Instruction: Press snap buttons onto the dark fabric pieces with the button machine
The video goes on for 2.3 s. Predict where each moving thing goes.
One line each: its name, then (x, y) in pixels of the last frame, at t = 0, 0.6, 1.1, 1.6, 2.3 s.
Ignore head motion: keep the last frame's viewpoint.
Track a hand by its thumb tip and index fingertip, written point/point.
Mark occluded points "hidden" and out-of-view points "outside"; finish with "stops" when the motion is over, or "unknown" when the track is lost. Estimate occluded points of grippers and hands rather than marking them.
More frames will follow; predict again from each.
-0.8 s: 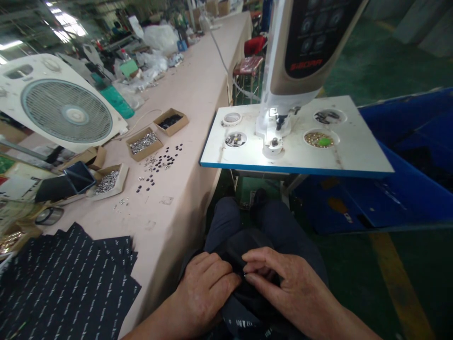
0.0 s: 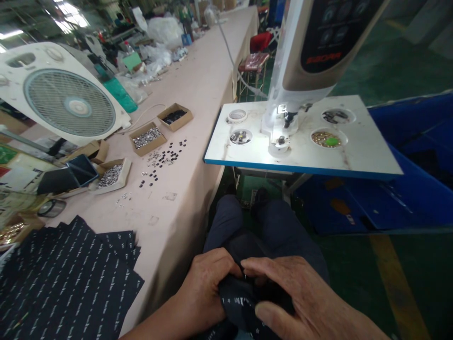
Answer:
dark printed fabric piece: (239, 302) (236, 290) (232, 291) (232, 285) (242, 275)
left hand: (236, 289)/(239, 284) (238, 287)/(235, 280) (241, 287)/(235, 281) (242, 281)/(237, 275) (258, 274)/(256, 263)
right hand: (259, 306)/(240, 275) (258, 283)/(234, 262) (253, 273)/(235, 251) (251, 270)/(238, 244) (260, 263)/(248, 243)

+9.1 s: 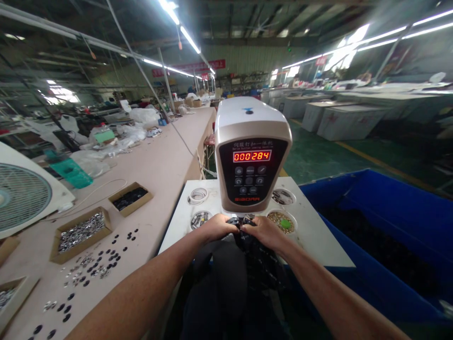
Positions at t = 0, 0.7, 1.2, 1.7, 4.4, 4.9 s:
left hand: (237, 232)/(234, 231) (237, 230)/(235, 231) (231, 234)/(230, 222) (231, 232)/(232, 224) unknown
right hand: (242, 227)/(250, 234) (242, 221)/(242, 223) (245, 222)/(246, 225) (247, 221)/(249, 227) unknown

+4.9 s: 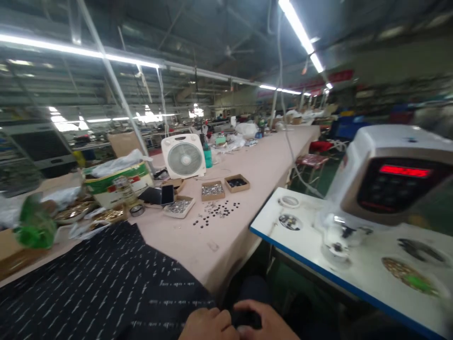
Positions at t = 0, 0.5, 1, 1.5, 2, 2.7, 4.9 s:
dark printed fabric piece: (134, 302) (296, 321) (279, 338) (268, 339) outside outside hidden
left hand: (232, 337)/(227, 336) outside/(259, 337) (280, 264)/(279, 271) (261, 271)/(268, 272) (275, 288)/(285, 292) (269, 285)/(273, 287) unknown
right hand: (237, 329)/(230, 307) (329, 319)/(319, 305) (310, 310)/(302, 286) (311, 287)/(293, 279) (299, 290)/(287, 276) (311, 296)/(306, 300) (209, 222)/(208, 225)

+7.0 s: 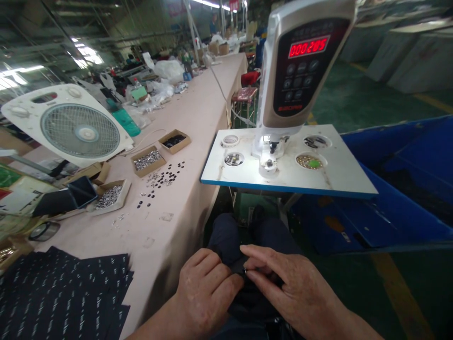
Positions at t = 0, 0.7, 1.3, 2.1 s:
dark printed fabric piece: (244, 304) (247, 294) (239, 286) (239, 293)
left hand: (227, 284)/(241, 284) (222, 276)/(235, 275) (241, 284)/(233, 273) (244, 287)/(236, 276)
right hand: (253, 270)/(236, 249) (249, 301)/(233, 258) (248, 277)/(228, 251) (251, 272)/(234, 244)

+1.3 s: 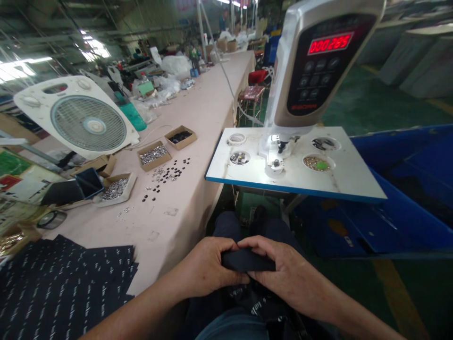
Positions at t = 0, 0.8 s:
right hand: (254, 274)/(234, 248) (257, 270)/(240, 241)

